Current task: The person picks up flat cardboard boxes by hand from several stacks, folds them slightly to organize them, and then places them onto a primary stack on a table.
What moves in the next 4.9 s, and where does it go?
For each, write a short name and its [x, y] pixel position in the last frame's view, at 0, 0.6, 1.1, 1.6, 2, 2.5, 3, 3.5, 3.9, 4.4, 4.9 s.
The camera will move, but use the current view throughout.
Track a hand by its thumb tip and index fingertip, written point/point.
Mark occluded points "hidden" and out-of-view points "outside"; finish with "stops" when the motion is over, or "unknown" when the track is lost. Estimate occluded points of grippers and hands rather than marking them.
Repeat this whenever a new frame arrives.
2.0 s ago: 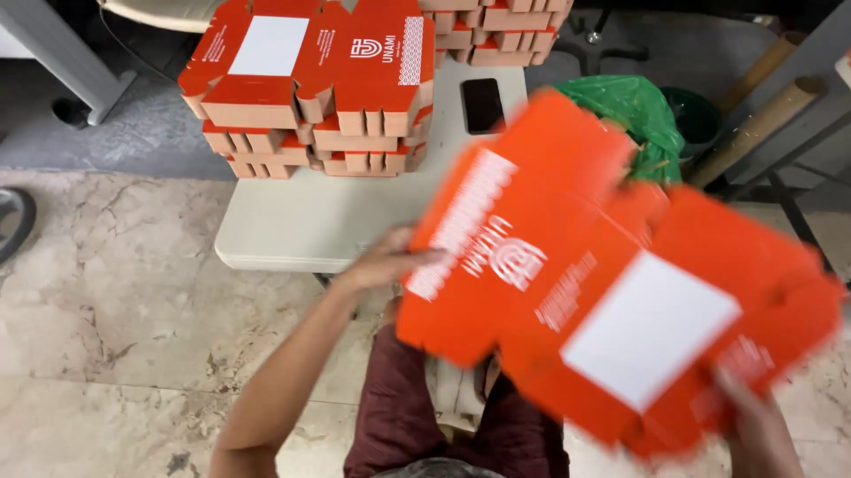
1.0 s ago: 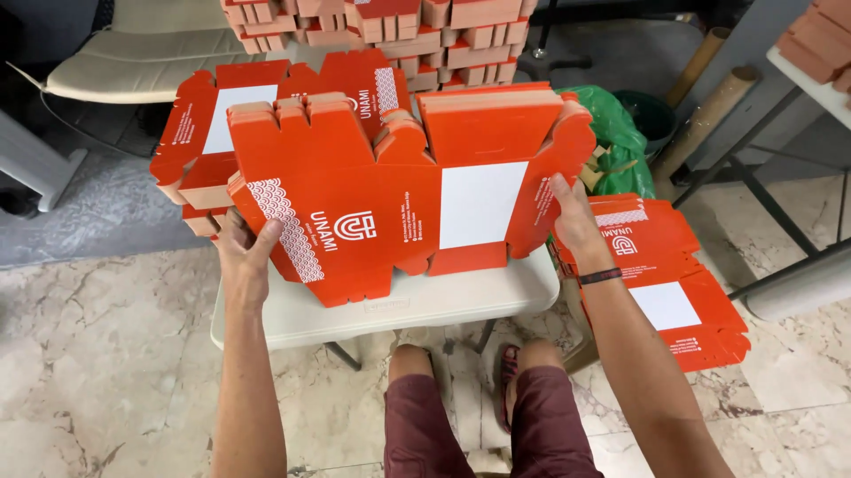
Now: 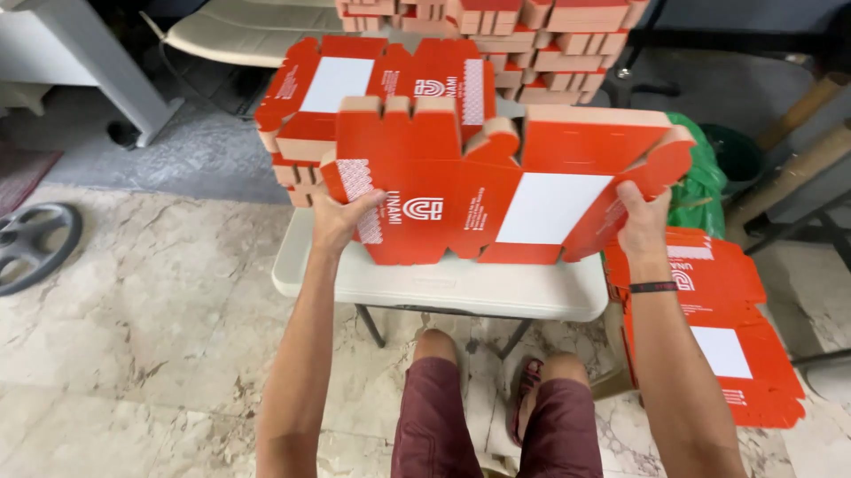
bundle of flat red cardboard boxes: [492, 193] [485, 194] [537, 419] [492, 446] [474, 431] [452, 450] [466, 440] [454, 452] [446, 455] [471, 451] [471, 451]
left hand: [392, 197]/[373, 181] [405, 206]/[367, 176] [446, 412]/[401, 381] [394, 416]/[392, 410] [391, 399]/[399, 389] [353, 421]/[349, 404] [351, 395]/[324, 362] [410, 364]/[416, 381] [408, 361]/[408, 394] [396, 367]/[395, 408] [392, 375]/[396, 411]
right hand: [614, 180]/[636, 169] [593, 204]/[613, 181] [646, 413]/[699, 477] [581, 389]/[614, 386] [499, 341]/[520, 363] [499, 360]/[535, 372] [466, 382]/[503, 382] [421, 407]/[462, 399] [465, 414]/[484, 398] outside/[534, 455] [547, 459]/[527, 433]

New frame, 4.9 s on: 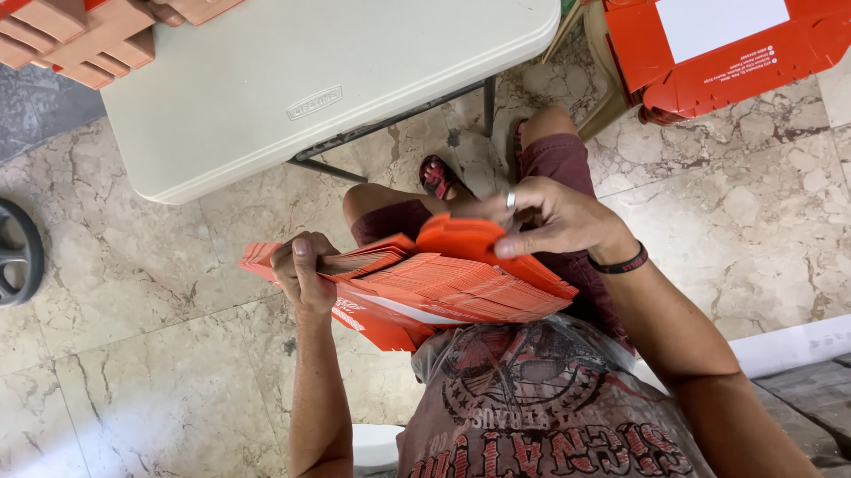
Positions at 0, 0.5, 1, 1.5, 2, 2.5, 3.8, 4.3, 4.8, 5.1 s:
left hand: [300, 242]/[335, 267] [302, 242]/[335, 265] [302, 243]/[334, 267] [305, 241]/[335, 266] [305, 242]/[335, 267] [307, 240]/[338, 265] [308, 242]/[337, 267] [308, 239]/[317, 276] stops
right hand: [494, 257]/[463, 239] [496, 288]/[460, 239] [496, 272]/[465, 234] [488, 268]/[454, 239] [489, 279]/[458, 236] [484, 245]/[453, 242] [482, 276]/[452, 236] [477, 278]/[440, 227] [478, 288]/[444, 229] [474, 272]/[445, 229]

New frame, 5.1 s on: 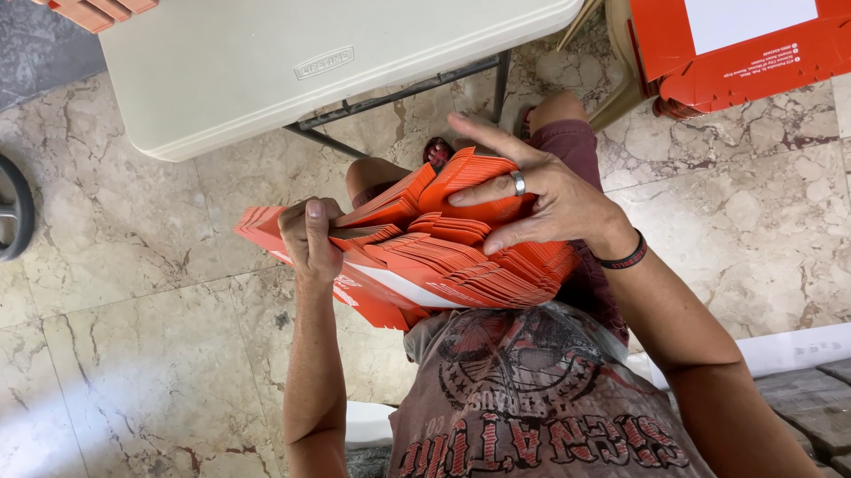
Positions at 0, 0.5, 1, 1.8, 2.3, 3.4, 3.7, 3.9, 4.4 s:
right hand: [482, 246]/[457, 198] [481, 254]/[451, 206] [479, 264]/[454, 207] [484, 212]/[448, 209] [472, 267]/[450, 212] [467, 270]/[449, 217] [464, 265]/[448, 216] [466, 263]/[449, 216] [466, 249]/[451, 215]

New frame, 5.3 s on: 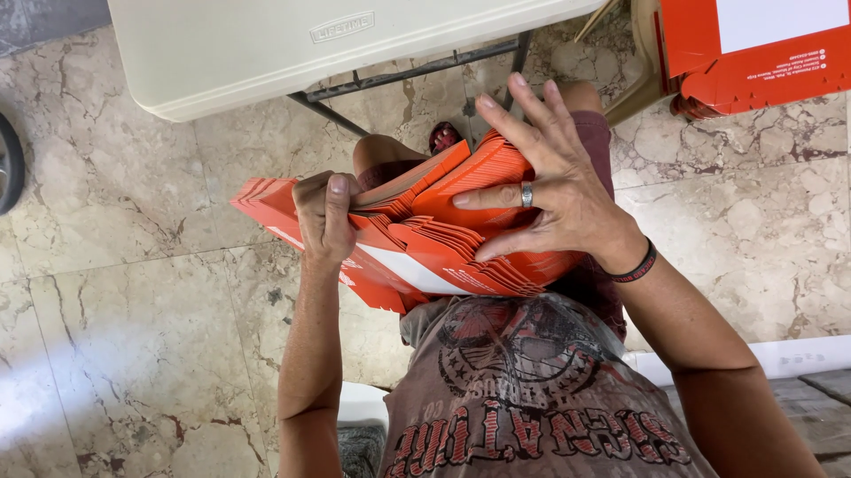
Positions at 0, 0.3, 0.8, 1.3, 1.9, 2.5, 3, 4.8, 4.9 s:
bundle of flat red cardboard boxes: [410, 231] [409, 232] [421, 229] [461, 200] [453, 197] [457, 193] [457, 196] [448, 235] [481, 268]
single flat red cardboard box: [769, 13] [769, 13] [769, 13] [769, 13] [769, 13] outside outside hidden [454, 413]
left hand: [336, 179]/[349, 213] [336, 179]/[348, 215] [363, 169]/[370, 189] [529, 124]/[499, 110] [522, 112]/[494, 99] [524, 109]/[492, 96] [518, 110]/[493, 105] [491, 125]/[463, 74] [426, 164]/[412, 123]
right hand: [470, 257]/[455, 199] [469, 248]/[455, 199] [483, 201]/[478, 181] [659, 89]/[675, 85] [660, 59]/[720, 37] [710, 36]/[713, 46] [664, 68]/[685, 44] [797, 226]/[787, 198] [630, 292]/[610, 276]

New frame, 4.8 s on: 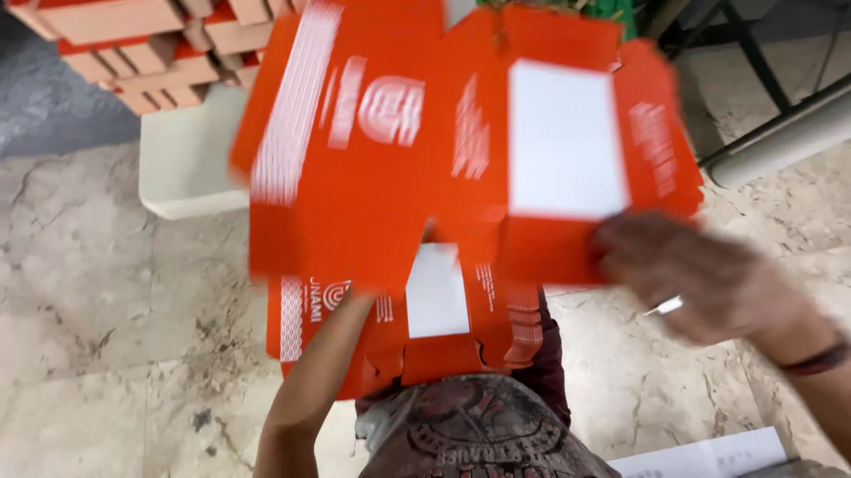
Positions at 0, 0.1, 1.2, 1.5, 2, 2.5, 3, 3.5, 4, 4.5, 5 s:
bundle of flat red cardboard boxes: [406, 325] [435, 353] [439, 298] [426, 275] [366, 44] [367, 70] [365, 68] [395, 64] [398, 59] [313, 71] outside
single flat red cardboard box: [472, 139] [429, 265] [424, 291] [399, 275] outside outside outside outside outside outside outside
left hand: [439, 235]/[417, 200] [389, 262]/[377, 233] [349, 283]/[339, 274] [298, 311]/[287, 299] [180, 55]/[142, 30] [191, 71]/[110, 19] [185, 81]/[127, 43] [183, 92]/[156, 66] [177, 94]/[137, 61] outside outside
right hand: [631, 281]/[620, 263] [550, 345]/[534, 334] [516, 240]/[531, 241] [532, 236]/[537, 227] outside [488, 1]/outside [489, 16]/outside [506, 12]/[512, 45] [504, 12]/[524, 49] outside outside

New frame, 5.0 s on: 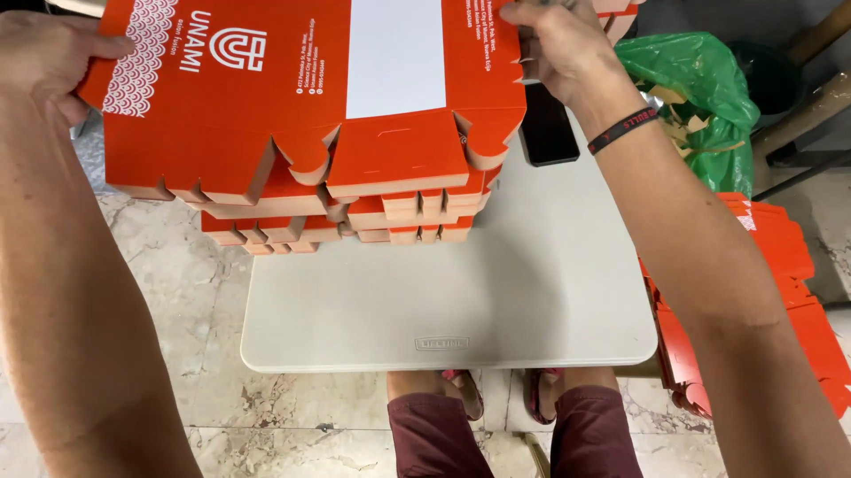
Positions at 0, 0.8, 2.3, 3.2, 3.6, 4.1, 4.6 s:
bundle of flat red cardboard boxes: [319, 73] [331, 102] [355, 78] [362, 109] stops
single flat red cardboard box: [319, 64] [332, 89] [330, 91] [333, 63] [333, 63] hidden hidden
left hand: [137, 35]/[120, 41] [191, 77]/[161, 91] [158, 105]/[156, 122] [111, 111]/[40, 111] [663, 467]/[660, 435] [692, 356]/[661, 330] [695, 370]/[655, 331]
right hand: [506, 13]/[512, 16] [474, 52]/[480, 71] [521, 156]/[529, 175] [634, 185]/[625, 173] [824, 425]/[816, 423] [815, 338]/[836, 349] [805, 339]/[835, 353]

